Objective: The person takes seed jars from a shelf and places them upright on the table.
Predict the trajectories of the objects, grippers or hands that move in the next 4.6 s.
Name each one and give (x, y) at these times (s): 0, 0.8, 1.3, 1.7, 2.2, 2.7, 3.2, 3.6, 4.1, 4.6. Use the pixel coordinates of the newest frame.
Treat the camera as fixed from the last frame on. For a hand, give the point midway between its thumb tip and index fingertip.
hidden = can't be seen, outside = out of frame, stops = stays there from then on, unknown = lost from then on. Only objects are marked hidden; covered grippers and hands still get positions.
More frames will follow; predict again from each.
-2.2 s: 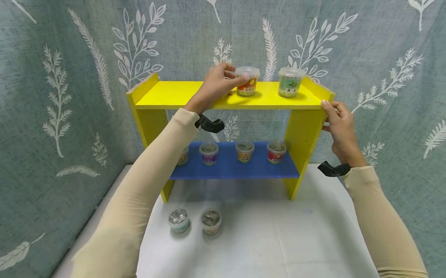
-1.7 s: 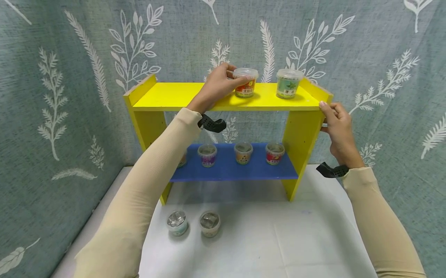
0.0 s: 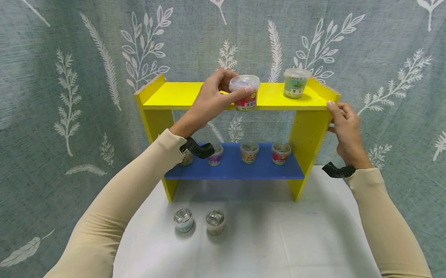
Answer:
seed jar with red and yellow label: (245, 93) (247, 129) (245, 150) (247, 164) (244, 177) (246, 181) (247, 192) (247, 200) (247, 207) (247, 211)
left hand: (238, 86) (240, 123) (238, 145) (241, 160) (238, 173) (240, 179) (243, 189) (242, 197) (243, 205) (243, 209)

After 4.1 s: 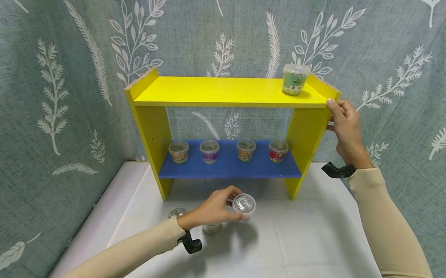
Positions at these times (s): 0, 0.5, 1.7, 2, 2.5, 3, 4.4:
seed jar with red and yellow label: (244, 207) (244, 211) (244, 221) stops
left hand: (239, 205) (239, 209) (240, 220) (238, 219) (238, 212) (240, 186) (255, 143)

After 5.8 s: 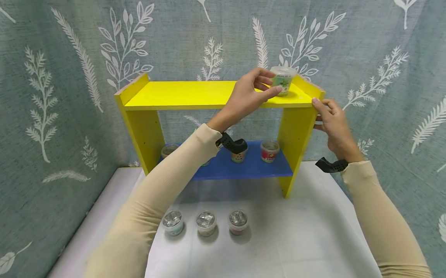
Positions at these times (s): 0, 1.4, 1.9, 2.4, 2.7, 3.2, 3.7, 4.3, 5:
seed jar with green label: (282, 80) (281, 81) (282, 81) (282, 82) (284, 82) (283, 83) (279, 86) (284, 100) (280, 126)
left hand: (271, 85) (273, 70) (276, 77) (279, 77) (280, 74) (277, 75) (273, 78) (278, 92) (274, 120)

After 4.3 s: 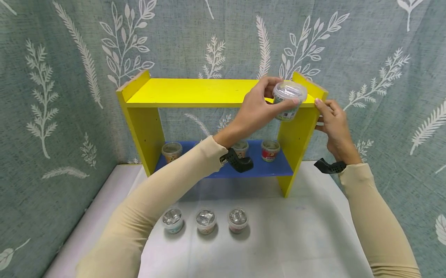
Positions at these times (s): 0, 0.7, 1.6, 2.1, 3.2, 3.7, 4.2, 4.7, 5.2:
seed jar with green label: (288, 100) (282, 126) (276, 153) (275, 167) (272, 194) (271, 203) (272, 209) (272, 214) (271, 214)
left hand: (282, 92) (277, 119) (269, 150) (269, 164) (266, 192) (266, 201) (266, 208) (267, 213) (267, 213)

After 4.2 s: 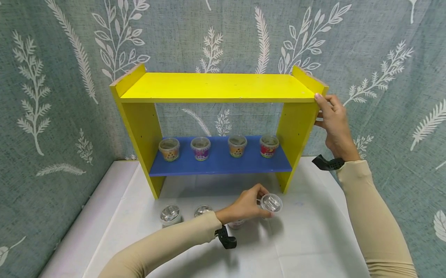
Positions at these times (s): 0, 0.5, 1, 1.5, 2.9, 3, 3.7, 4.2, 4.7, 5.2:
left hand: (264, 205) (265, 210) (265, 210) (262, 210) (241, 178) (237, 174) (206, 155) (188, 144) (178, 139) (172, 140)

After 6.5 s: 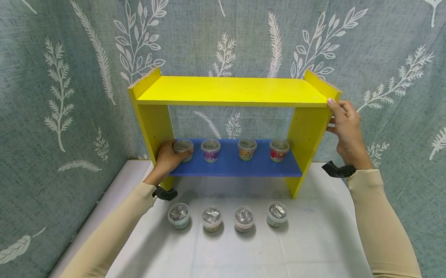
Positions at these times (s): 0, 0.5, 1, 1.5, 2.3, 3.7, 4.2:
seed jar with orange label: (183, 150) (184, 150) (184, 153) (186, 160) (186, 173) (191, 210) (192, 222)
left hand: (181, 146) (179, 146) (180, 149) (182, 154) (182, 168) (187, 206) (187, 220)

